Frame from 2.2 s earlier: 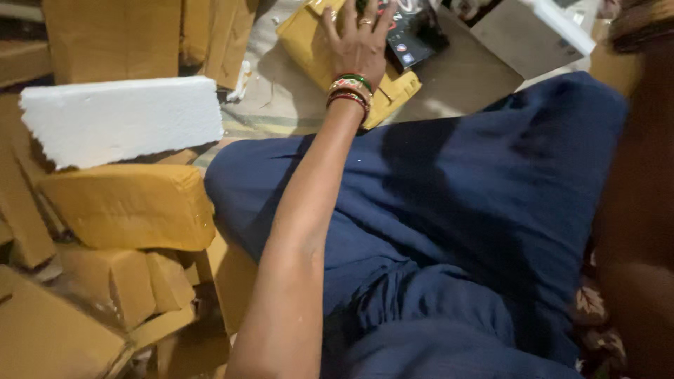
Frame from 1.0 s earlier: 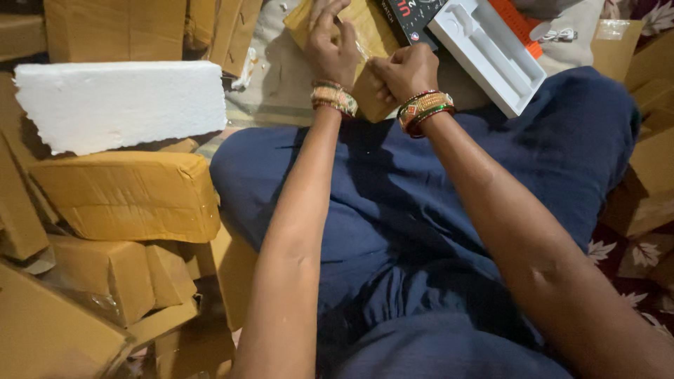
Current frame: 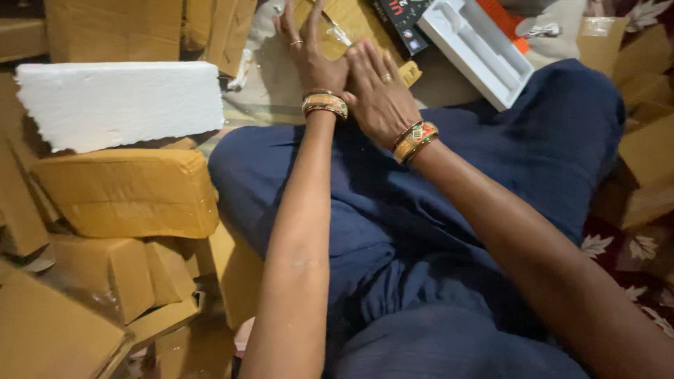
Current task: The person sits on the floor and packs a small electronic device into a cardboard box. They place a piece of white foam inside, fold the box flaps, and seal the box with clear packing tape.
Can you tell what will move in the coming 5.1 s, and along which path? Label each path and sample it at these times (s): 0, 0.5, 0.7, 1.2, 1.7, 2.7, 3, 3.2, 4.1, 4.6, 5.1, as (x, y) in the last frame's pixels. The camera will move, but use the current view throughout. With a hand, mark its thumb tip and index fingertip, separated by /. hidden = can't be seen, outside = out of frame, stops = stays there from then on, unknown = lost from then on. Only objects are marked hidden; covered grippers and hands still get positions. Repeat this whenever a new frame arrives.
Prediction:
yellow-brown taped cardboard box: (356, 47) (361, 51) (364, 48) (360, 44) (358, 48) (401, 59) (394, 54) (397, 55) (343, 48) (347, 77) (337, 57)
white plastic insert tray: (476, 48) (476, 48) (476, 48) (484, 37) outside outside stops
left hand: (367, 37)/outside (357, 32)/(330, 7) (347, 29)/(330, 9) (369, 41)/outside (367, 48)/(306, 56) (396, 67)/(380, 44) (396, 50)/(378, 33) (390, 55)/(367, 28) (356, 93)/outside (334, 115)/(370, 50) (334, 85)/(356, 62)
right hand: (347, 98)/(359, 42) (378, 137)/(381, 92) (382, 136)/(382, 94) (466, 84)/(476, 64) (429, 2)/outside (428, 39)/(424, 19) (413, 36)/(423, 14) (411, 45)/(423, 29) (367, 50)/(377, 48) (383, 121)/(391, 23) (364, 110)/(389, 30)

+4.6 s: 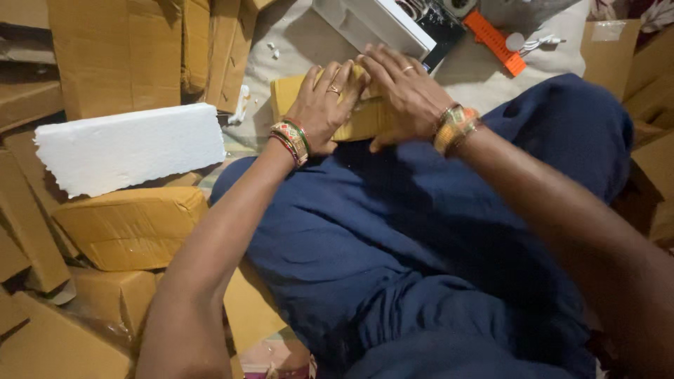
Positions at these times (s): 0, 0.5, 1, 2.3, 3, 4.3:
yellow-brown taped cardboard box: (337, 105) (327, 86) (325, 79) (328, 89) (325, 88) (321, 89)
left hand: (329, 140)/(357, 78) (328, 112)/(347, 89) (345, 119)/(358, 98) (343, 126)/(351, 83) (350, 119)/(344, 74) (332, 82)/(324, 50)
right hand: (375, 144)/(373, 53) (358, 133)/(374, 58) (352, 132)/(371, 58) (363, 134)/(370, 91) outside (347, 72)/(358, 62)

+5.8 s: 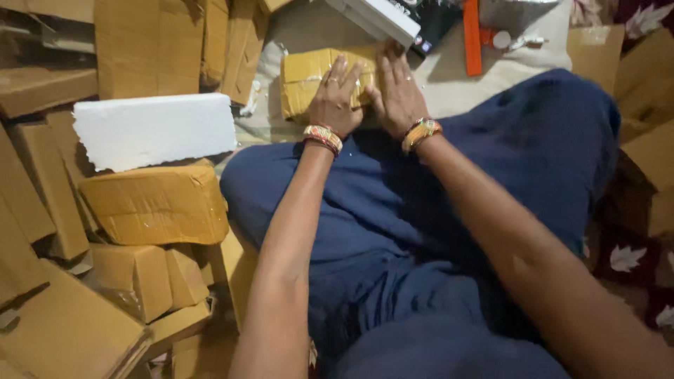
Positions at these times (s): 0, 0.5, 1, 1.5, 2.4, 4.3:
yellow-brown taped cardboard box: (341, 81) (343, 82) (345, 77) (351, 62) (362, 86) (358, 88)
left hand: (358, 104)/(356, 57) (345, 87)/(341, 47) (364, 107)/(348, 56) (346, 107)/(294, 83) (362, 82)/(323, 39) (367, 86)/(338, 41)
right hand: (369, 84)/(383, 48) (356, 110)/(347, 90) (368, 112)/(375, 49) (368, 117)/(381, 56) (384, 55)/(382, 28) unknown

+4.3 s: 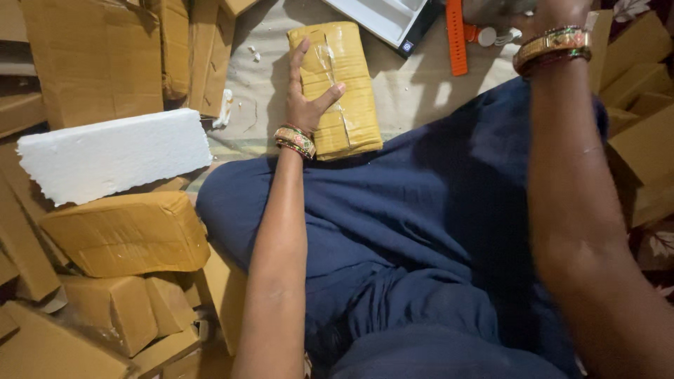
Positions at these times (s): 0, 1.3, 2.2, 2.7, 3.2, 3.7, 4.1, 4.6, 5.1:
yellow-brown taped cardboard box: (335, 91) (345, 98) (348, 96) (343, 96) (347, 93) (370, 83) (389, 71) (410, 61) (420, 68)
left hand: (344, 88)/(309, 42) (359, 105)/(336, 41) (357, 96)/(337, 34) (353, 98)/(336, 36) (346, 76)/(331, 35) (377, 95)/(317, 15) (402, 104)/(340, 18) (424, 97)/outside (433, 105)/(383, 7)

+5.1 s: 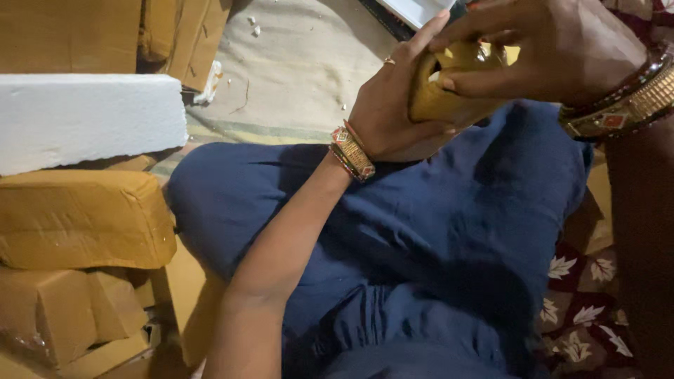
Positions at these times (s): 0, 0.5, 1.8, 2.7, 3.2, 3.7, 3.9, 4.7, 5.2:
yellow-brown taped cardboard box: (455, 89) (450, 90) (434, 126) (444, 135) (433, 131) (428, 131) (423, 128) (433, 146) (397, 119)
left hand: (455, 129)/(431, 19) (457, 124)/(427, 24) (417, 104)/(418, 98) (454, 109)/(468, 89) (451, 91)/(457, 74) (420, 82)/(436, 77) (421, 82)/(425, 75) (423, 124)/(432, 110) (337, 68)/(334, 34)
right hand: (451, 84)/(453, 46) (468, 86)/(446, 37) (483, 71)/(466, 74) (494, 75)/(483, 76) (474, 78)/(465, 74) (471, 83)/(464, 70) (473, 85)/(461, 80) (443, 131)/(452, 80) (383, 159)/(417, 106)

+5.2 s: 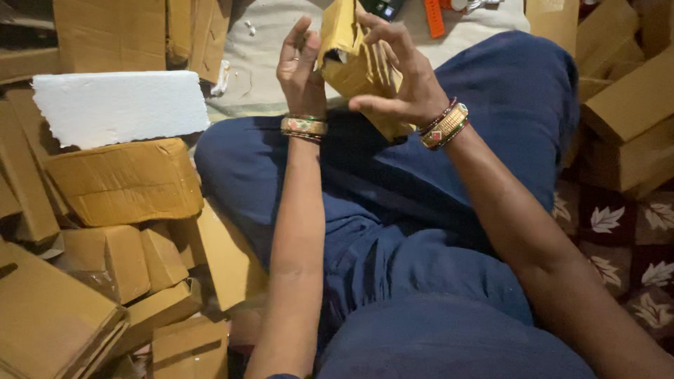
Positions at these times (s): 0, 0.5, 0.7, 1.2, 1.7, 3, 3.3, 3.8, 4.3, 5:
yellow-brown taped cardboard box: (363, 68) (336, 67) (348, 55) (353, 64) (345, 64) (346, 69) (347, 71) (344, 69) (356, 68) (377, 92)
left hand: (308, 38)/(306, 16) (338, 89)/(277, 5) (363, 73)/(289, 3) (369, 84)/(307, 12) (369, 81)/(314, 14) (368, 75)/(319, 25) (370, 83)/(322, 20) (352, 80)/(311, 24) (327, 76)/(302, 47) (329, 121)/(310, 108)
right hand: (353, 100)/(366, 41) (352, 79)/(366, 21) (367, 62)/(358, 27) (370, 78)/(347, 58) (366, 73)/(356, 55) (359, 89)/(350, 66) (362, 92)/(356, 66) (364, 86)/(368, 49) (367, 109)/(375, 10) (365, 122)/(366, 34)

